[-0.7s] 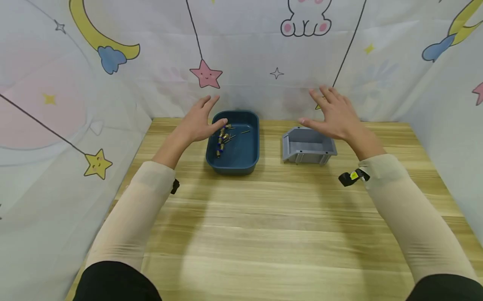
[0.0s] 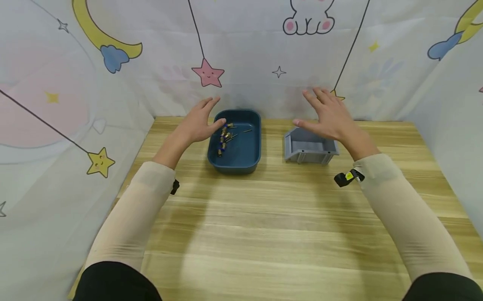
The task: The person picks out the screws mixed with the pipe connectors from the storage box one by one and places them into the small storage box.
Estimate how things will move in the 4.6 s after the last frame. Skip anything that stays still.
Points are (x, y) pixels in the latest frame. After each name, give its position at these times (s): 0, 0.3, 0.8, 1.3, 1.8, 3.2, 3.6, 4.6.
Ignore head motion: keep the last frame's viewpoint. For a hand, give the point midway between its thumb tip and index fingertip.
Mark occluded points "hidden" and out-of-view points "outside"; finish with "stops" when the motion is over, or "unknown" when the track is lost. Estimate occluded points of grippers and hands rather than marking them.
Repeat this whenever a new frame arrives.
left hand: (219, 110) (218, 110) (218, 110) (218, 111) (217, 114) (210, 126) stops

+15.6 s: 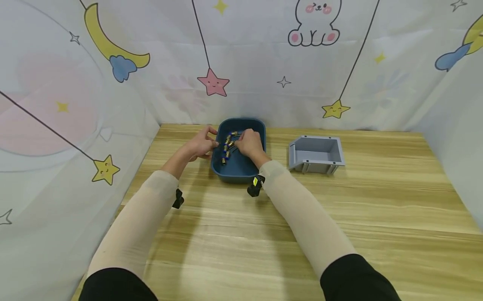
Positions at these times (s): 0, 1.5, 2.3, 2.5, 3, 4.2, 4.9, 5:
thin metal screw: (235, 146) (235, 140) (240, 139) (243, 140) (249, 139) (279, 141) (289, 140) (291, 140)
right hand: (234, 144) (235, 140) (243, 141) (246, 142) (251, 140) (279, 141) (290, 141) (291, 141)

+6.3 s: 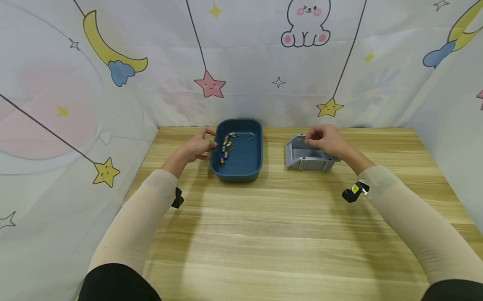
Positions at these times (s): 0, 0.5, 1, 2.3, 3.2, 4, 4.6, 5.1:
right hand: (300, 142) (300, 141) (301, 141) (282, 139) (270, 140) (264, 140) (255, 140) (247, 142)

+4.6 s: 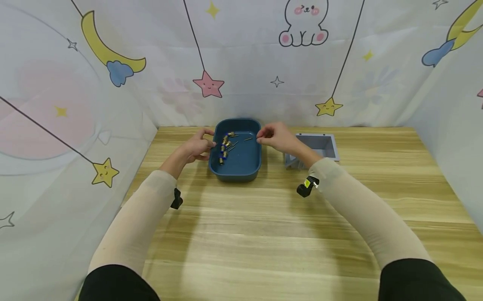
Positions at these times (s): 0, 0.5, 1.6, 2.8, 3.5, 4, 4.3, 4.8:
right hand: (253, 140) (246, 142) (229, 144) stops

